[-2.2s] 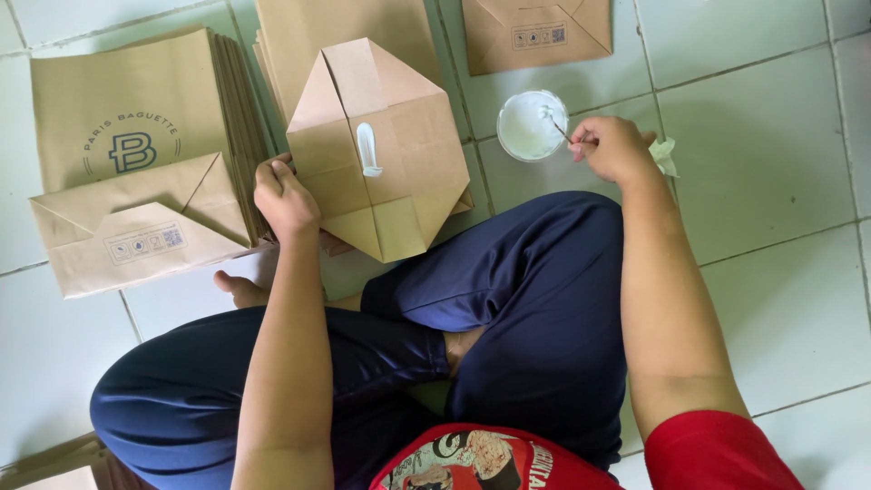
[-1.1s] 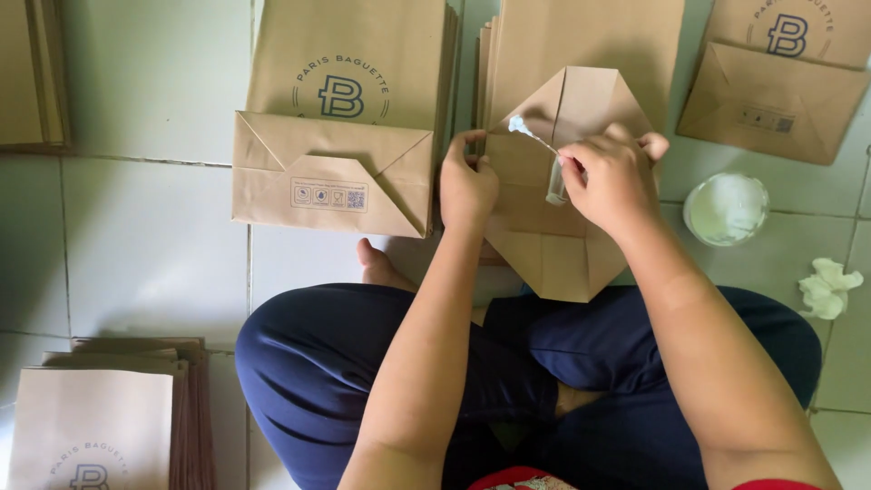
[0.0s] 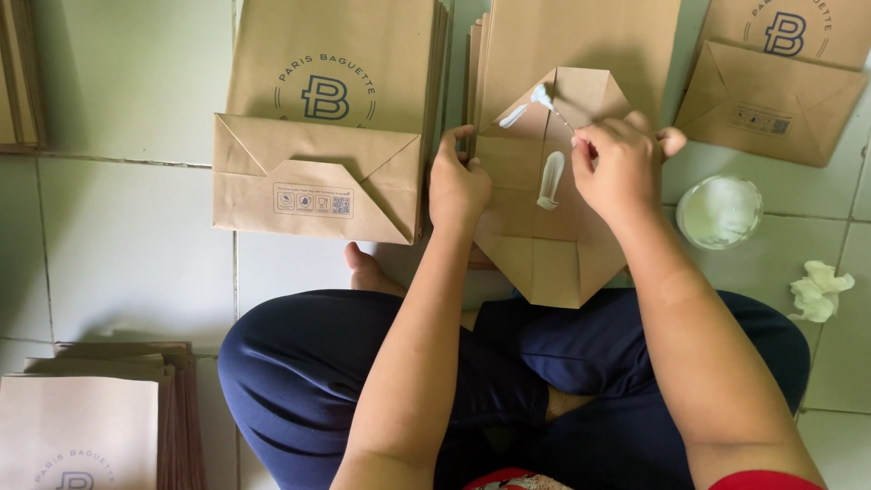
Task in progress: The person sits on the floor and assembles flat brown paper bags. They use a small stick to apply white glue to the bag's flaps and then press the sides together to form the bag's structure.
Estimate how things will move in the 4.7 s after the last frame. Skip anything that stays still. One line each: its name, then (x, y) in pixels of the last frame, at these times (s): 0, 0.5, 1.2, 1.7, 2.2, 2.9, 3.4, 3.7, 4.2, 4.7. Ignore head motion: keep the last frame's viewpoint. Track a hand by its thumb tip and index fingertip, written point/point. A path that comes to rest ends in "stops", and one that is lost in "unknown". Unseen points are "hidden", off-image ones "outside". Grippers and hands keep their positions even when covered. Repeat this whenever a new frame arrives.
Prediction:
small glue applicator stick: (559, 116) (525, 146) (538, 137) (572, 108) (531, 141) (553, 122) (587, 114) (575, 121) (577, 122) (591, 120)
right hand: (583, 139)/(580, 144) (551, 165)/(546, 166) (561, 156)/(558, 162) (593, 139)/(588, 140) (558, 164)/(553, 165) (569, 146)/(564, 146) (602, 148)/(599, 145) (592, 149)/(589, 144) (592, 150)/(588, 144) (611, 148)/(607, 145)

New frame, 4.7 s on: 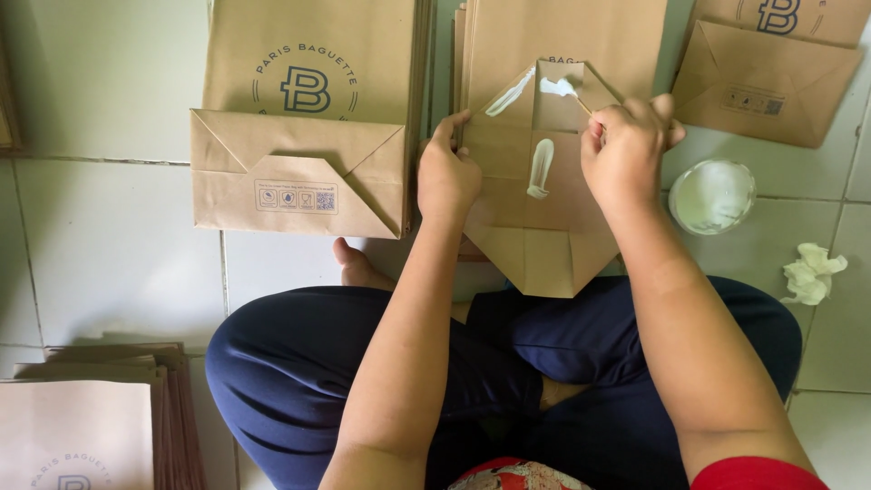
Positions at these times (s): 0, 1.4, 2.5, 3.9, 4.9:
small glue applicator stick: (581, 103) (597, 94) (618, 97) (665, 122) (626, 101)
right hand: (602, 132)/(598, 129) (617, 116)/(615, 123) (650, 121)/(634, 119) (700, 132)/(688, 136) (664, 112)/(640, 119)

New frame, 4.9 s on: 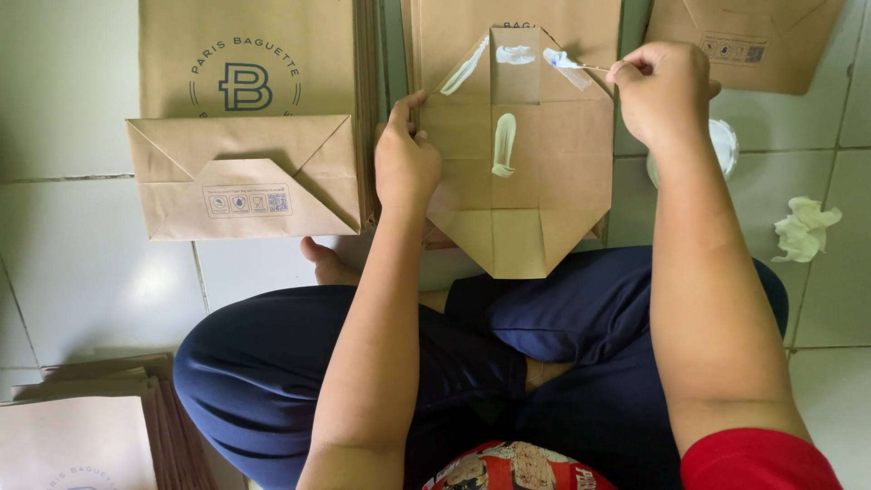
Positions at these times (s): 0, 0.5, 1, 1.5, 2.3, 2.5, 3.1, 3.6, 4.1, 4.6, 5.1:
small glue applicator stick: (585, 67) (615, 88) (723, 100) (706, 185) (727, 183) stops
left hand: (410, 140)/(422, 97) (410, 140)/(421, 95) (408, 140)/(418, 89) (410, 141)/(422, 92) (418, 136)/(431, 93) (420, 138)/(432, 104) (431, 131)/(445, 133) (491, 153)/(492, 97) (477, 150)/(470, 106) (494, 186)/(495, 147) (487, 191)/(487, 152)
right hand: (630, 74)/(606, 84) (658, 88)/(638, 100) (756, 110)/(753, 107) (733, 192)/(729, 196) (598, 125)/(606, 48) (592, 130)/(594, 91) (613, 131)/(580, 129) (506, 173)/(496, 139) (538, 151)/(554, 111) (540, 204)/(534, 169) (586, 142)/(587, 113)

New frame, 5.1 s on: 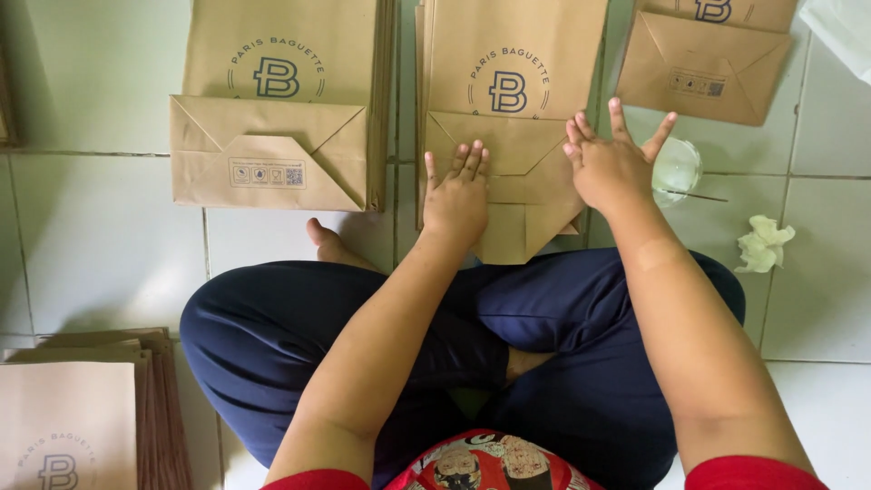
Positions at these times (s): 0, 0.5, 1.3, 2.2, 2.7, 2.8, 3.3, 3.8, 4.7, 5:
brown paper bag: (506, 122) (507, 121) (503, 122) (504, 126) (506, 124) (509, 125) (511, 128) (511, 125) (503, 97) (504, 101)
left hand: (482, 187)/(484, 154) (427, 168)/(445, 127) (435, 156)/(429, 116) (429, 165)/(434, 125) (440, 167)/(450, 122) (438, 164)/(451, 117) (458, 189)/(471, 150) (445, 185)/(460, 149) (454, 174)/(428, 121) (471, 227)/(463, 173)
right hand: (572, 150)/(574, 127) (468, 170)/(464, 145) (441, 146)/(433, 115) (469, 182)/(469, 158) (508, 146)/(518, 133) (543, 148)/(541, 137) (533, 204)/(532, 170) (580, 164)/(585, 138) (556, 169)/(567, 124) (500, 248)/(501, 193)

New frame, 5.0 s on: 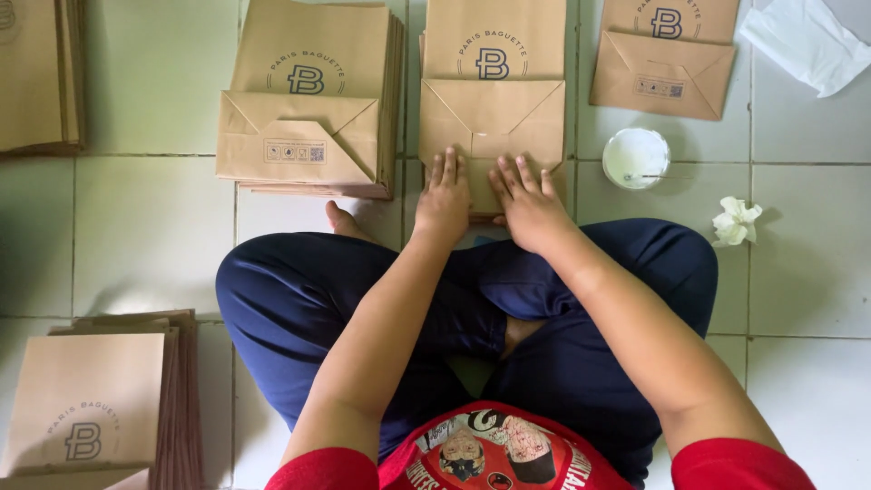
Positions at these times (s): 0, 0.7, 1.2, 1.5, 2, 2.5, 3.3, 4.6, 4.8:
small glue applicator stick: (661, 177) (653, 174) (643, 182) (644, 180) (636, 182) (641, 182) (628, 188) (502, 172) (477, 170)
left hand: (469, 208)/(461, 160) (465, 231)/(473, 198) (489, 241)/(496, 210) (494, 236)/(502, 204) (494, 232)/(499, 203) (494, 233)/(500, 204) (496, 235)/(500, 206) (497, 242)/(505, 208) (504, 240)/(508, 213)
right hand: (495, 220)/(493, 173) (677, 148)/(672, 143) (675, 188)/(673, 183) (677, 183)/(672, 187) (676, 182)/(658, 198) (681, 182)/(661, 200) (656, 187)/(652, 198) (529, 163)/(529, 173) (495, 164)/(497, 172)

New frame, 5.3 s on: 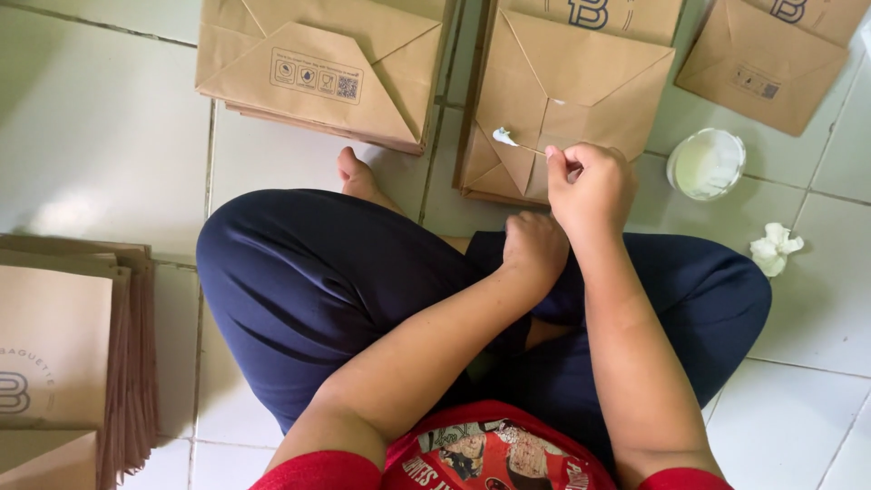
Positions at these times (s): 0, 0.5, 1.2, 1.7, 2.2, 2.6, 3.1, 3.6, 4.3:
brown paper bag: (576, 68) (577, 74) (577, 76) (578, 78) (580, 78) (577, 80) (577, 82) (576, 88) (576, 89)
small glue applicator stick: (527, 147) (533, 164) (554, 190) (528, 153) (514, 150) (552, 171) (574, 186) (562, 194) (580, 194)
left hand: (549, 234)/(542, 243) (547, 233)/(542, 241) (546, 235)/(551, 201) (555, 234)/(545, 233) (557, 238)/(546, 242) (551, 237)/(555, 196) (550, 249)/(556, 206) stops
right hand: (558, 153)/(561, 166) (557, 172)/(563, 184) (584, 193)/(588, 204) (550, 161)/(559, 175) (536, 160)/(543, 174) (579, 181)/(585, 202) (610, 198)/(606, 206) (592, 207)/(593, 212) (594, 207)/(603, 216)

